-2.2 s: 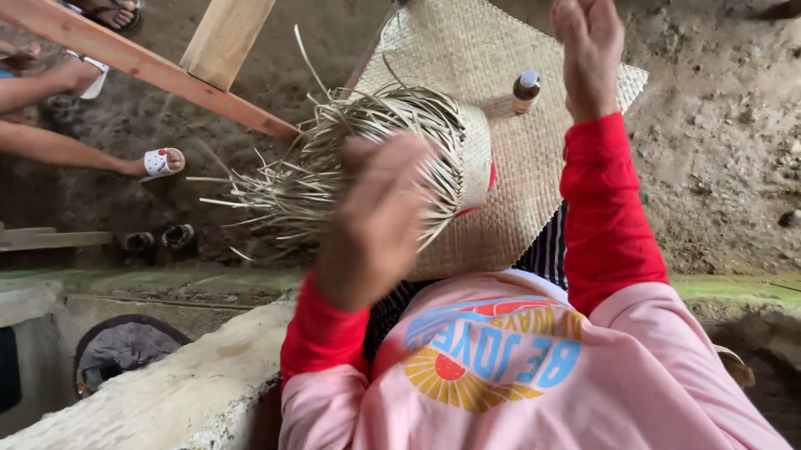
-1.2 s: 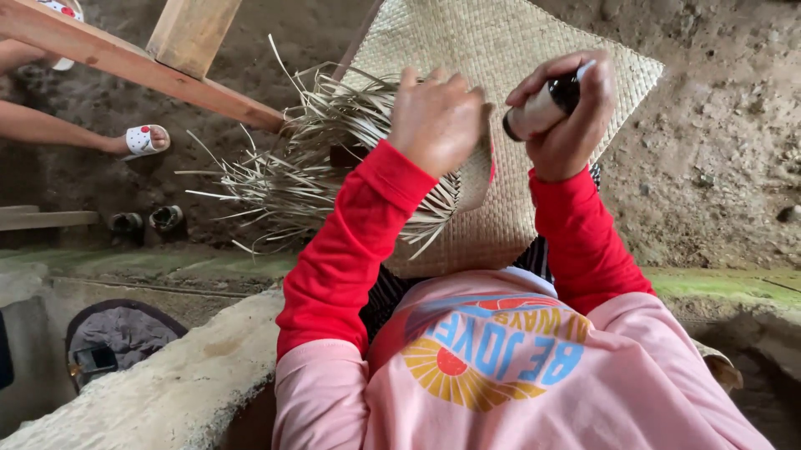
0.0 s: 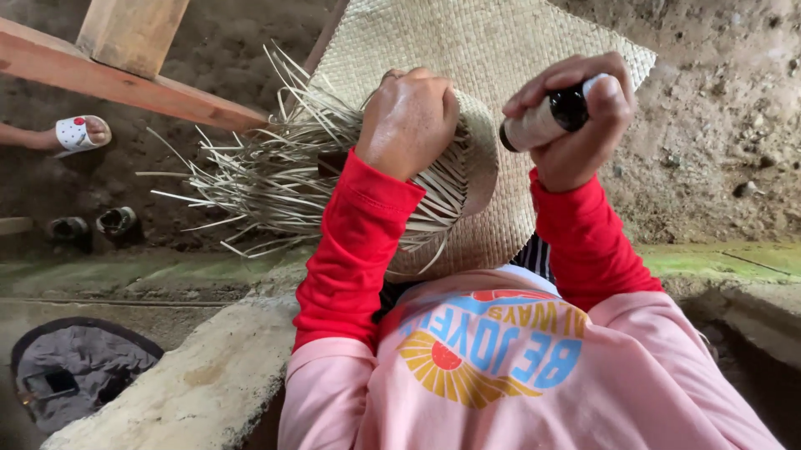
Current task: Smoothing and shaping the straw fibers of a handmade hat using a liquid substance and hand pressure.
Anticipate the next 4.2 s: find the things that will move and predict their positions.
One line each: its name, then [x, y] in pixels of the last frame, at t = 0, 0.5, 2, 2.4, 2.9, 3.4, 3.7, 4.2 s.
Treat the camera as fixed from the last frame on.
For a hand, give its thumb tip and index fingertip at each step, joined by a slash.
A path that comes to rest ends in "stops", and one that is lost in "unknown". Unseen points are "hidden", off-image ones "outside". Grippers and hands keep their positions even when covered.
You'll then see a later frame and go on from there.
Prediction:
small brown bottle with white cap: [548, 117] [505, 110] [512, 111] [512, 137] [501, 89] [510, 150] [501, 111] [525, 157]
left hand: [446, 95]/[440, 114] [447, 97]/[439, 114] [446, 86]/[444, 107] [451, 86]/[442, 111] [453, 77]/[446, 103] [444, 81]/[440, 104] [453, 88]/[451, 107] [442, 78]/[431, 109]
right hand: [603, 83]/[557, 87] [524, 75]/[499, 90] [555, 67]/[520, 74] [554, 98]/[512, 106] [552, 35]/[508, 52] [551, 106]/[515, 118] [551, 63]/[509, 83] [579, 124]/[536, 126]

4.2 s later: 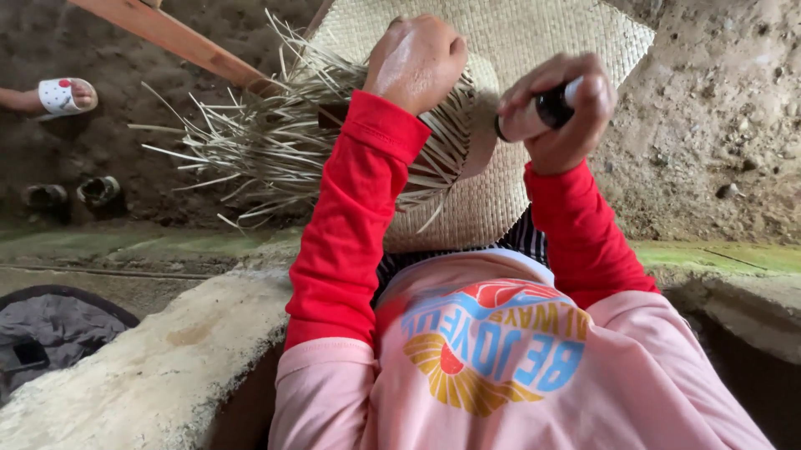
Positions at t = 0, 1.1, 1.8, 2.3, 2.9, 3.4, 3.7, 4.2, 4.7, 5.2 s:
small brown bottle with white cap: [538, 114] [502, 69] [538, 82] [539, 101] [529, 116] [528, 116] [522, 121] [496, 105] [490, 64] [519, 106]
unfinished woven straw hat: [398, 129] [399, 127] [387, 135] [388, 135] [386, 132] [384, 133] [382, 132] [383, 128] [391, 129] [392, 132]
left hand: [447, 43]/[435, 75] [469, 35]/[460, 55] [431, 55]/[432, 59] [418, 60]/[421, 72] [432, 37]/[427, 56] [453, 52]/[444, 57] [454, 66]/[441, 84] [431, 46]/[429, 61] [428, 67]/[441, 59] [431, 54]/[437, 49]
right hand: [594, 82]/[546, 89] [548, 16]/[508, 44] [618, 48]/[560, 49] [613, 68]/[555, 72] [569, 83]/[537, 87] [578, 81]/[535, 89] [558, 96]/[532, 94] [540, 75]/[497, 84] [542, 11]/[496, 35] [579, 72]/[528, 76]

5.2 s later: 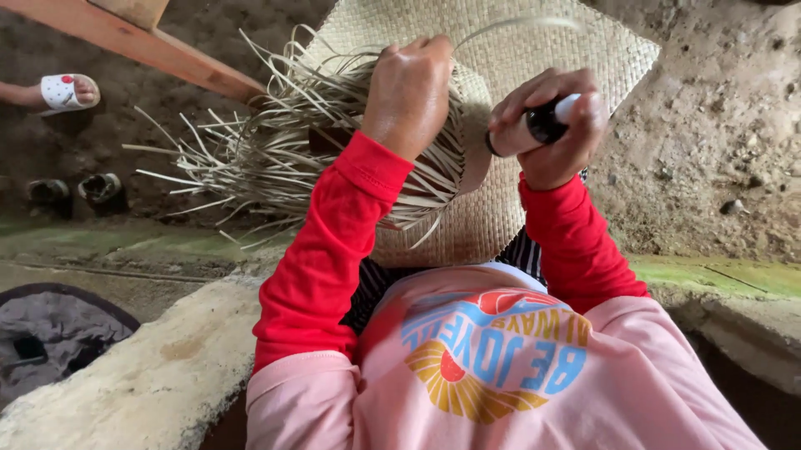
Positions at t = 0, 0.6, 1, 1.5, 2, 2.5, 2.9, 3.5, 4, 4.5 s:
small brown bottle with white cap: [528, 129] [511, 60] [523, 143] [502, 112] [535, 141] [520, 158] [502, 120] [515, 178] [502, 115] [504, 192]
left hand: [438, 65]/[444, 60] [433, 69]/[443, 51] [437, 64]/[444, 44] [439, 62]/[445, 44] [434, 59]/[443, 38] [435, 57]/[444, 35] [444, 61]/[447, 43] [441, 56]/[443, 35] [441, 57]/[449, 29] [433, 59]/[448, 16]
right hand: [591, 101]/[539, 99] [557, 23]/[509, 36] [559, 134]/[520, 131] [547, 111]/[527, 99] [578, 122]/[547, 114] [539, 160]/[522, 143] [555, 112]/[516, 100] [548, 186]/[518, 165] [551, 94]/[506, 92] [531, 196]/[506, 176]

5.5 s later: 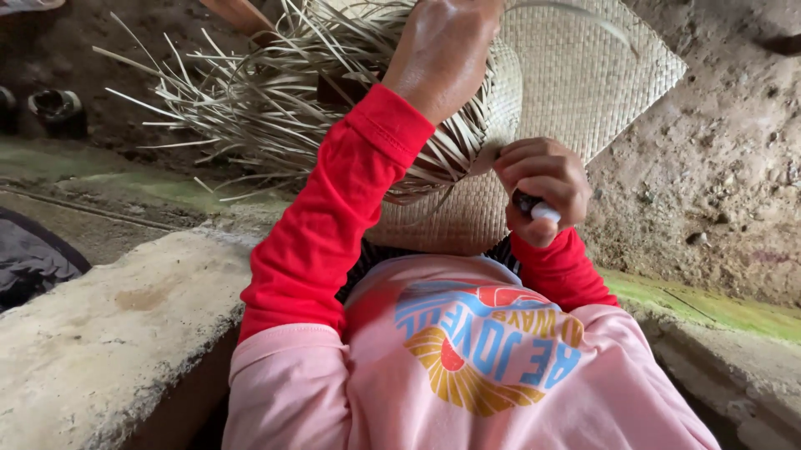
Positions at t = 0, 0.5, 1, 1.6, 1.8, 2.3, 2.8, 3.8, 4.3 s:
small brown bottle with white cap: [526, 196] [529, 157] [538, 158] [533, 169] [557, 107] [551, 48] [563, 110] [558, 126] [561, 138]
left hand: [480, 32]/[503, 4] [475, 35]/outside [481, 29]/outside [489, 27]/[490, 8] [493, 31]/[491, 23] [481, 40]/[478, 46] [477, 37]/[470, 52] stops
right hand: [555, 226]/[523, 183] [566, 167]/[531, 141] [578, 169]/[546, 144] [561, 177]/[533, 154] [614, 93]/[569, 86] [631, 8]/[554, 26] [639, 83]/[574, 79] [606, 120]/[555, 105] [605, 141]/[558, 125]

